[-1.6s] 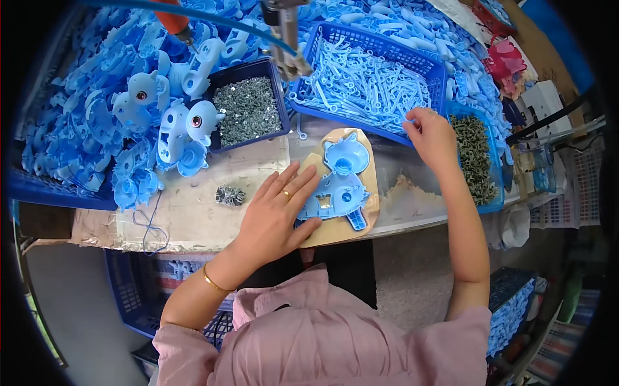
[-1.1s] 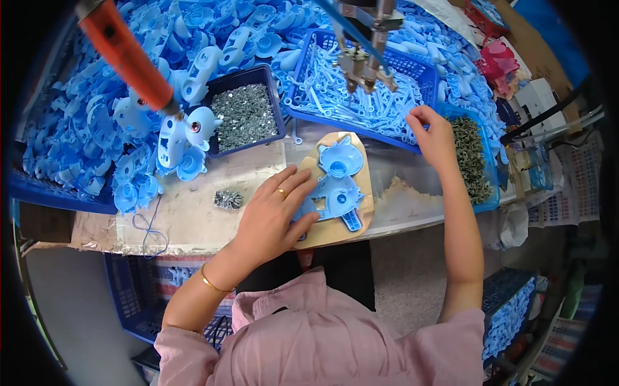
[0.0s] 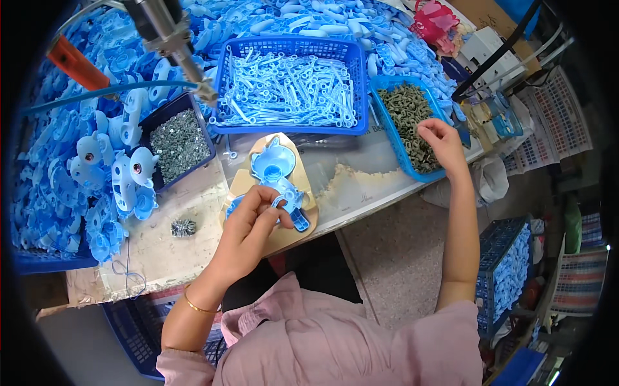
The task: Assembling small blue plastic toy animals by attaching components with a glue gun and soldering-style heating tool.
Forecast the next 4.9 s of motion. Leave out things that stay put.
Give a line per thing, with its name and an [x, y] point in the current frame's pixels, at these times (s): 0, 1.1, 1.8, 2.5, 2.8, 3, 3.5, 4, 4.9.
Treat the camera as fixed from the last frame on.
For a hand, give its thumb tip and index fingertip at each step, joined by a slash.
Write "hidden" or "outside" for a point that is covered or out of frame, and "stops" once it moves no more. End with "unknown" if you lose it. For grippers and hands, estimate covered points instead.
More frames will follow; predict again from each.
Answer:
orange electric screwdriver: [77, 64] [77, 64] [77, 64] [77, 64] [77, 64] [77, 64] [77, 64] [122, 70] [181, 69]
thin blue plastic lever with ring: [279, 201] [289, 226] [288, 232] [264, 205] stops
left hand: [276, 208]/[282, 209] [288, 228]/[280, 219] [283, 236]/[281, 228] [255, 217]/[246, 193] [255, 216]/[249, 205] [255, 214]/[248, 214] [256, 212]/[243, 203] [189, 155]/[188, 156] [218, 176]/[211, 179]
right hand: [417, 132]/[417, 131] [300, 216]/[296, 204] [296, 223]/[301, 208] [290, 196]/[293, 180] [292, 202]/[286, 187] [294, 199]/[288, 187] [120, 145]/[117, 102] [105, 110]/[103, 71] [147, 133]/[148, 100]

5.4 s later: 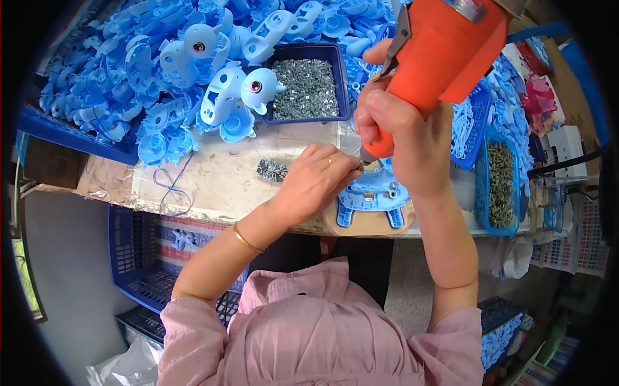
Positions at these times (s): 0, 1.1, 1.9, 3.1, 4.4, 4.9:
orange electric screwdriver: [437, 63] [419, 106] [234, 21] stops
black pneumatic screwdriver with metal nozzle: [399, 45] [399, 45] [399, 45] [496, 111] outside outside
small blue toy leg piece: hidden hidden hidden hidden [431, 192] [370, 191]
left hand: [357, 179]/[354, 169] [360, 207]/[353, 159] [371, 222]/[376, 208] [371, 217]/[377, 206] [401, 205]/[423, 175] [348, 219]/[371, 208]
right hand: [374, 97]/[364, 57] [362, 139]/[368, 118] unknown

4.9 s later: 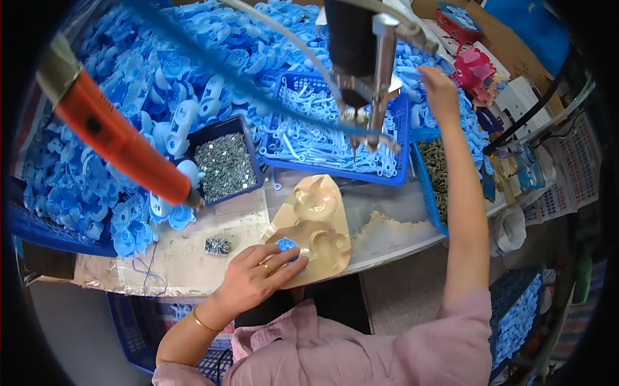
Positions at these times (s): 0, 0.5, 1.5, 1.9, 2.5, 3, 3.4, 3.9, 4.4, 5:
blue toy animal body shell: [169, 193] [169, 193] [110, 202] [270, 252] [308, 227] stops
thin blue plastic lever with ring: hidden hidden hidden hidden hidden hidden [352, 153] [295, 201] [310, 228] [319, 241]
small blue toy leg piece: [287, 247] [280, 251] [279, 271] stops
left hand: [287, 272]/[300, 258] [285, 280]/[290, 265] [141, 216]/[130, 206] [247, 259]/[279, 268] [283, 271]/[273, 225] [281, 270]/[271, 227] [289, 265]/[282, 229] [297, 231]/[288, 197] [306, 232]/[309, 223] [316, 241]/[312, 237]
right hand: [422, 81]/[419, 69] [333, 266]/[334, 251] [316, 263]/[315, 259] [298, 285]/[270, 283] [320, 264]/[298, 246] [327, 243]/[315, 234] [360, 153]/[354, 150] [308, 207]/[306, 200] [436, 169]/[437, 161] [334, 227]/[327, 219]

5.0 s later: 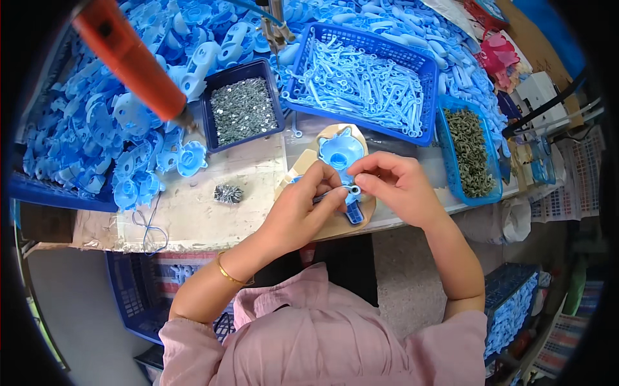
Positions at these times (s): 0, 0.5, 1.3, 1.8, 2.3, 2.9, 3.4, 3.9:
orange electric screwdriver: [131, 60] [131, 60] [131, 60] [131, 60] [131, 60] [195, 43] [294, 23] [333, 40]
thin blue plastic lever with ring: [346, 190] [342, 191] [333, 192] [326, 189] stops
left hand: [342, 191]/[336, 187] [337, 194]/[327, 188] [335, 205]/[330, 185] [310, 200]/[307, 175] [310, 199]/[304, 194] [243, 153]/[237, 154] [254, 117]/[246, 115] [295, 179]/[283, 169]
right hand: [362, 178]/[355, 170] [353, 183]/[347, 177] [353, 191]/[350, 179] [347, 186]/[348, 174] [349, 188]/[347, 177] [134, 94]/[140, 27] [202, 94]/[211, 77] [241, 111]/[245, 87]

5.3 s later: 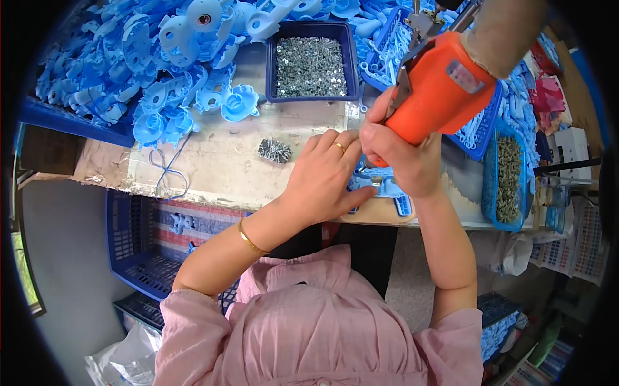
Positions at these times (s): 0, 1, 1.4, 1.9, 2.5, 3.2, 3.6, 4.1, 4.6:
orange electric screwdriver: [440, 89] outside stops
black pneumatic screwdriver with metal nozzle: [419, 26] [419, 26] [504, 87] [520, 107] [507, 91] outside stops
blue toy animal body shell: [375, 179] [375, 179] [375, 179] [375, 179] [375, 179] [197, 245] stops
small blue toy leg piece: hidden hidden hidden hidden hidden hidden [497, 148] [411, 195] [373, 180]
left hand: [367, 192]/[365, 143] [364, 193]/[368, 166] [385, 205]/[388, 184] [389, 201]/[391, 186] [384, 200]/[389, 189] [195, 264]/[184, 226] [391, 214]/[409, 167] [378, 214]/[397, 191] [337, 203]/[360, 181]

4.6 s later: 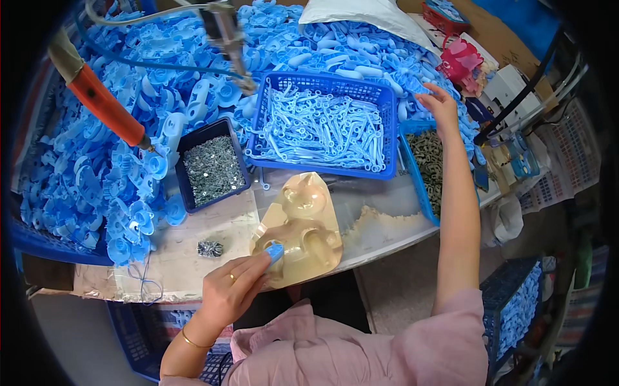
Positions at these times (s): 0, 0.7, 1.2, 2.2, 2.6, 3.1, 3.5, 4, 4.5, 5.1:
blue toy animal body shell: hidden hidden hidden [240, 251] [315, 225] [293, 231] [297, 229] stops
thin blue plastic lever with ring: hidden hidden hidden hidden hidden hidden hidden hidden [286, 230] [311, 250]
small blue toy leg piece: [274, 253] [278, 259] [273, 251] [271, 265] [271, 272] [271, 272] [271, 272] [271, 272] hidden hidden
small blue toy leg piece: hidden hidden [317, 239] [322, 252] [324, 258] stops
left hand: [264, 276]/[267, 256] [267, 283]/[272, 265] [283, 281]/[283, 263] [251, 279]/[243, 274] [280, 275]/[257, 241] [280, 270]/[255, 232] [282, 269]/[261, 231] [278, 268]/[261, 232] [284, 259]/[270, 220] [298, 262]/[306, 255]
right hand: [422, 93]/[423, 84] [413, 95]/[418, 86] [326, 239]/[317, 228] [271, 257]/[260, 218] [329, 192]/[326, 183] [311, 247]/[301, 227] [319, 259]/[292, 251] [361, 149]/[368, 146] [316, 224]/[304, 219] [422, 160]/[422, 152]

